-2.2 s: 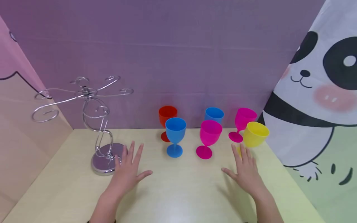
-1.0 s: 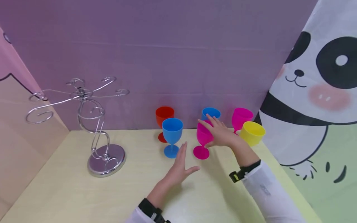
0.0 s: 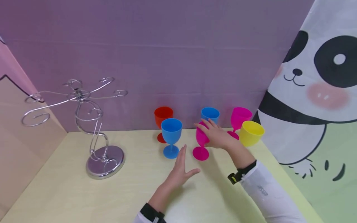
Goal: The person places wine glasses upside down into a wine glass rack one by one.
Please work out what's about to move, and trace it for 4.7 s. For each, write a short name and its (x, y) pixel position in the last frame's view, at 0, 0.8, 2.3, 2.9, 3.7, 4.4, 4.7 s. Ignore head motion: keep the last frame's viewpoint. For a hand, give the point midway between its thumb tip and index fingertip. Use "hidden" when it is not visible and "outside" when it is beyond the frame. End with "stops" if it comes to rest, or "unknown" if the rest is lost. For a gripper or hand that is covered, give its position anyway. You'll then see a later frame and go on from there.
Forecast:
pink plastic wine glass: (202, 138) (205, 137) (222, 127) (198, 142) (192, 144) stops
right hand: (201, 136) (204, 135) (236, 123) (212, 141) (203, 144) stops

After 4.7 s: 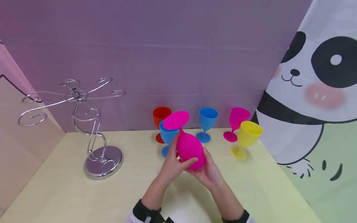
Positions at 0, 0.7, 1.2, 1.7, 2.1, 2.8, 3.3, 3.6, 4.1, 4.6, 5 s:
pink plastic wine glass: (189, 145) (186, 144) (166, 136) (141, 130) (125, 127) (114, 122) (109, 120) (105, 120) (100, 125) (101, 127) (100, 128)
left hand: (189, 143) (187, 142) (167, 136) (143, 130) (127, 124) (117, 119) (112, 118) (108, 118) (102, 121) (105, 125) (104, 127)
right hand: (199, 145) (198, 146) (198, 144) (216, 137) (243, 127) (253, 128) (248, 134) (247, 135) (249, 135) (250, 134) (246, 131)

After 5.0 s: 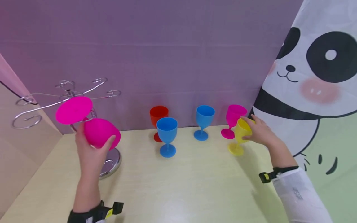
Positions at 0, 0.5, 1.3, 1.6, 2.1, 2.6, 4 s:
pink plastic wine glass: (95, 129) (94, 132) (96, 138) (97, 139) (100, 140) (94, 141) (95, 143)
left hand: (100, 128) (97, 131) (98, 136) (100, 138) (103, 139) (97, 144) (45, 65)

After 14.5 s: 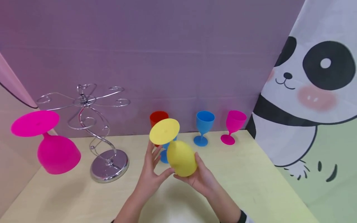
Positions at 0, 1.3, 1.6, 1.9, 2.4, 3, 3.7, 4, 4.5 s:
yellow plastic wine glass: (178, 154) (173, 158) (173, 158) (173, 158) (173, 158) (171, 158) (145, 145) (135, 139) (126, 134)
left hand: (165, 151) (172, 155) (174, 156) (174, 156) (174, 156) (171, 156) (145, 144) (135, 138) (126, 131)
right hand: (190, 150) (184, 156) (184, 156) (184, 156) (184, 157) (182, 157) (195, 147) (212, 137) (238, 111)

